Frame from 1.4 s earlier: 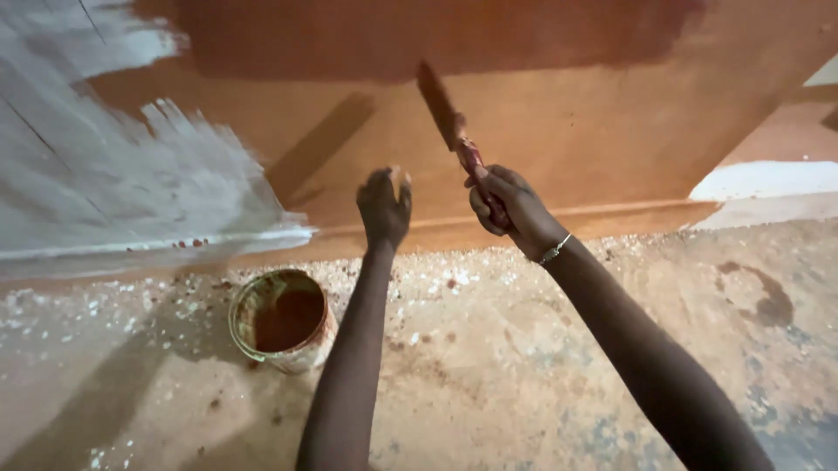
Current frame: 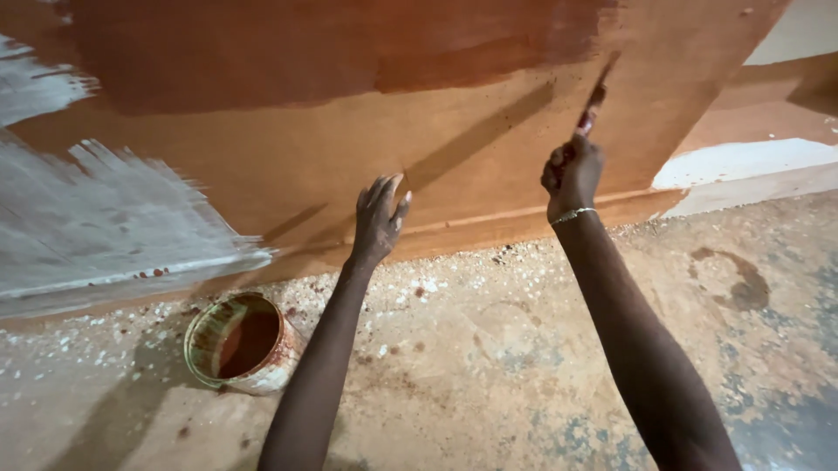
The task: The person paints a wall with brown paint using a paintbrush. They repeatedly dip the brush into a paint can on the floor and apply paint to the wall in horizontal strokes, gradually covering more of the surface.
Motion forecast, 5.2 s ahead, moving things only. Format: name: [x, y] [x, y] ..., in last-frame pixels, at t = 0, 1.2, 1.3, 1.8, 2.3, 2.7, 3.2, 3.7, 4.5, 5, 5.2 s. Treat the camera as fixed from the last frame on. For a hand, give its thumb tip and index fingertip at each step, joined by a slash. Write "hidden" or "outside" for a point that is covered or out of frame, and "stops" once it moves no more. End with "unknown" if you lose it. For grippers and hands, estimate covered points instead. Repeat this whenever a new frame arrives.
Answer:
paintbrush with red handle: [591, 113] [485, 111] [551, 99] [385, 138] [474, 115] [337, 141] [441, 113] [554, 86] [651, 87] [557, 77] [638, 92]
left hand: [408, 197]/[398, 176] [413, 201]/[405, 183] [412, 201]/[403, 183] [396, 206]/[387, 188] [371, 209]/[364, 194] [372, 215]/[364, 196] [379, 208]/[372, 192] [392, 204]/[384, 187] [433, 200]/[426, 181] stops
right hand: [573, 135]/[567, 152] [521, 141]/[509, 151] [562, 124]/[557, 138] [410, 175]/[410, 185] [461, 144]/[460, 159] [370, 175]/[361, 186] [438, 145]/[437, 162] [558, 118]/[550, 130] [633, 107]/[624, 124] [583, 110]/[569, 121] [620, 113]/[612, 127]

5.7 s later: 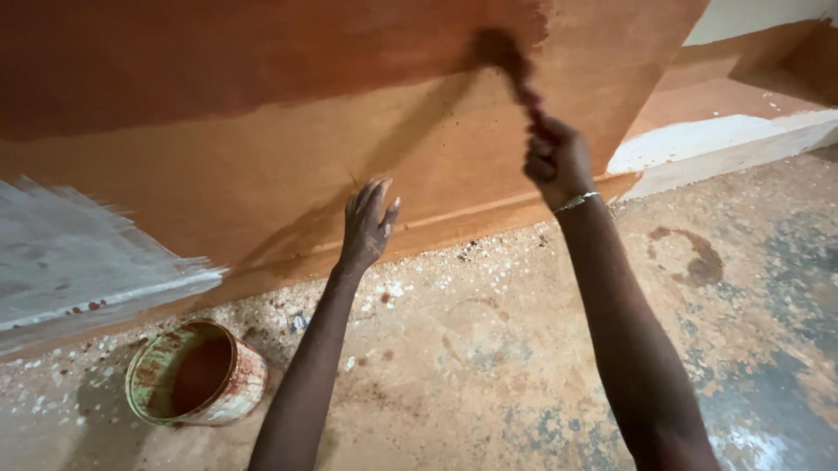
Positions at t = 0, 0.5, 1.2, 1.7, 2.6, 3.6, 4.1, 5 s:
paintbrush with red handle: [524, 92] [445, 135] [432, 131] [502, 67] [503, 65] [423, 85] [568, 93] [463, 76]
left hand: [397, 204]/[388, 181] [403, 203]/[395, 181] [415, 167]/[400, 129] [385, 172]/[365, 137] [366, 187]/[348, 155] [368, 193]/[353, 161] [380, 191]/[367, 158] [385, 185]/[371, 153]
right hand: [544, 117]/[536, 131] [494, 152]/[488, 162] [471, 150]/[465, 161] [493, 106]/[493, 119] [504, 107]/[503, 114] [446, 121]/[443, 131] [553, 109]/[545, 129] [475, 116]/[478, 121]

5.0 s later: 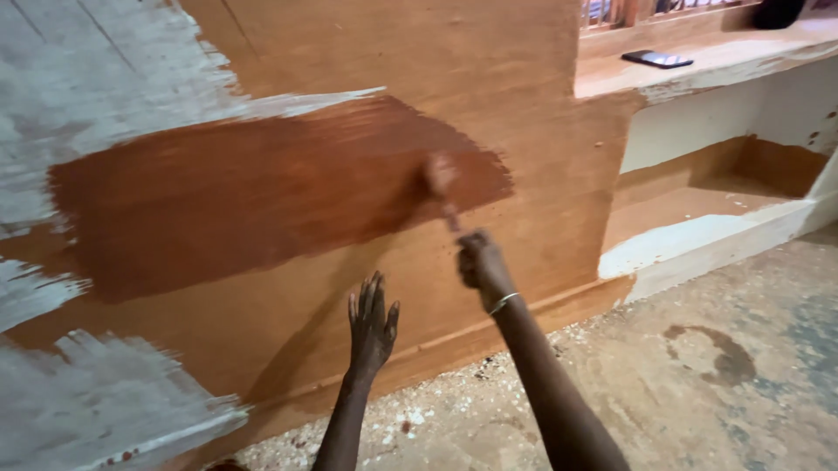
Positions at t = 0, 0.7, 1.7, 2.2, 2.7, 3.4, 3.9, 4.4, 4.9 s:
paintbrush with red handle: [448, 209] [384, 248] [308, 287] [315, 282] [393, 266] [431, 235] [362, 283] [463, 223] [497, 212]
left hand: [395, 305]/[380, 279] [344, 327]/[322, 302] [321, 342]/[303, 317] [326, 347]/[307, 318] [330, 341]/[312, 318] [352, 334]/[335, 311] [382, 326]/[367, 301] [406, 315]/[392, 291] [392, 322]/[377, 299]
right hand: [463, 238]/[466, 241] [392, 270]/[399, 279] [329, 320]/[332, 325] [313, 313]/[320, 323] [381, 285]/[379, 301] [431, 254]/[430, 270] [399, 293]/[395, 307] [472, 254]/[469, 260] [497, 238]/[493, 245]

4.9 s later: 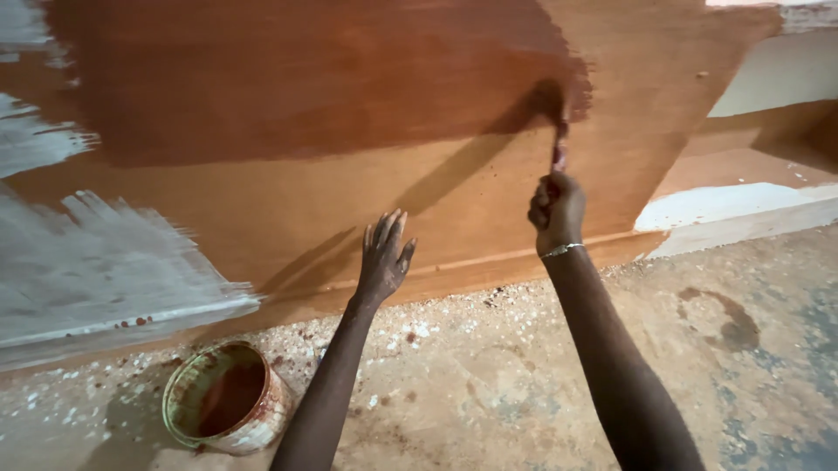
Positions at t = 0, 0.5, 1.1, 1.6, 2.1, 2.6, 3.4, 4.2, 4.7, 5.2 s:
paintbrush with red handle: [560, 141] [328, 196] [277, 197] [311, 161] [445, 160] [422, 128] [538, 100] [632, 135] [460, 179] [496, 156]
left hand: [414, 240]/[403, 213] [385, 242]/[371, 212] [363, 248]/[349, 220] [364, 247]/[351, 216] [379, 228]/[361, 202] [398, 239]/[387, 212] [424, 228]/[411, 200] [434, 224]/[423, 195] [435, 227]/[424, 200] [428, 231]/[417, 205]
right hand: [552, 171]/[546, 179] [364, 221]/[367, 232] [319, 218]/[322, 234] [331, 202]/[326, 214] [428, 167]/[420, 181] [447, 158]/[447, 171] [548, 132]/[541, 145] [616, 149]/[610, 167] [501, 205]/[503, 220] [496, 191]/[495, 205]

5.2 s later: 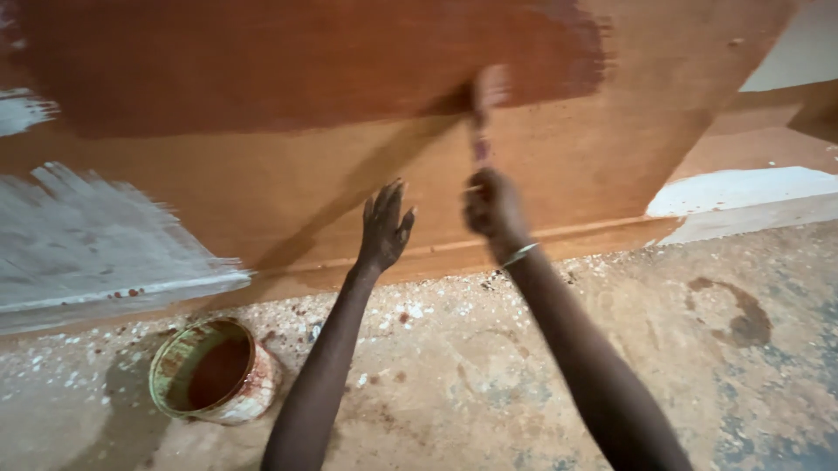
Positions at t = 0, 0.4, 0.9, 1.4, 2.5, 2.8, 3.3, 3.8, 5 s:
paintbrush with red handle: [481, 133] [429, 145] [292, 190] [464, 155] [256, 170] [381, 148] [325, 119] [234, 140] [461, 94]
left hand: [413, 211]/[403, 184] [382, 219]/[371, 191] [327, 229]/[317, 196] [317, 224]/[305, 196] [306, 224]/[295, 193] [306, 221]/[293, 193] [307, 225]/[292, 194] [310, 216]/[296, 186] [365, 214]/[354, 186]
right hand: [479, 171]/[478, 186] [427, 183]/[432, 203] [314, 221]/[319, 241] [448, 173]/[434, 200] [292, 192]/[298, 216] [351, 168]/[345, 189] [331, 148]/[325, 173] [286, 165]/[277, 187] [454, 132]/[449, 145]

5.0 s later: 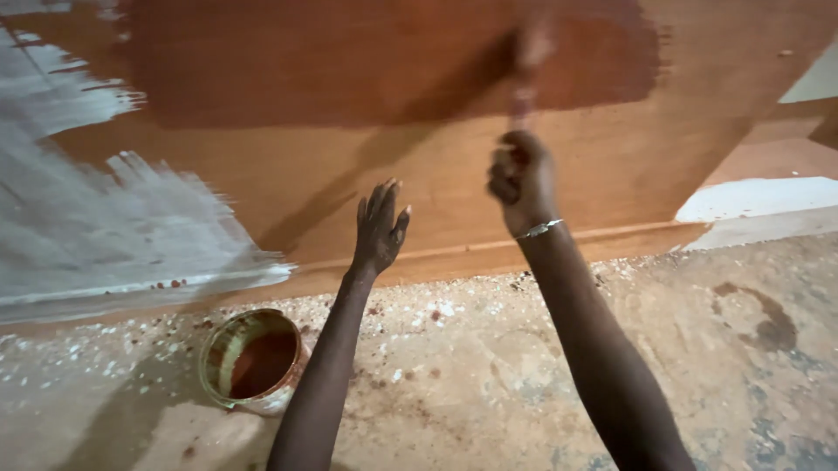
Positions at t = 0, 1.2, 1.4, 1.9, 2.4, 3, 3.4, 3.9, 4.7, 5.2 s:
paintbrush with red handle: [522, 94] [686, 117] [610, 117] [633, 144] [433, 182] [432, 160] [510, 159] [321, 185] [361, 153] [279, 178]
left hand: [408, 211]/[398, 184] [462, 212]/[453, 184] [464, 212]/[457, 186] [459, 210]/[449, 183] [450, 215]/[442, 188] [391, 224]/[380, 196] [371, 223]/[361, 196] [353, 229]/[338, 199] [328, 223]/[313, 196] [339, 224]/[321, 191]
right hand: [513, 131]/[508, 143] [673, 129]/[659, 149] [608, 144]/[609, 168] [617, 156]/[610, 180] [472, 209]/[478, 226] [438, 192]/[441, 218] [499, 178]/[489, 198] [363, 222]/[373, 237] [368, 186]/[371, 207] [306, 204]/[314, 224]

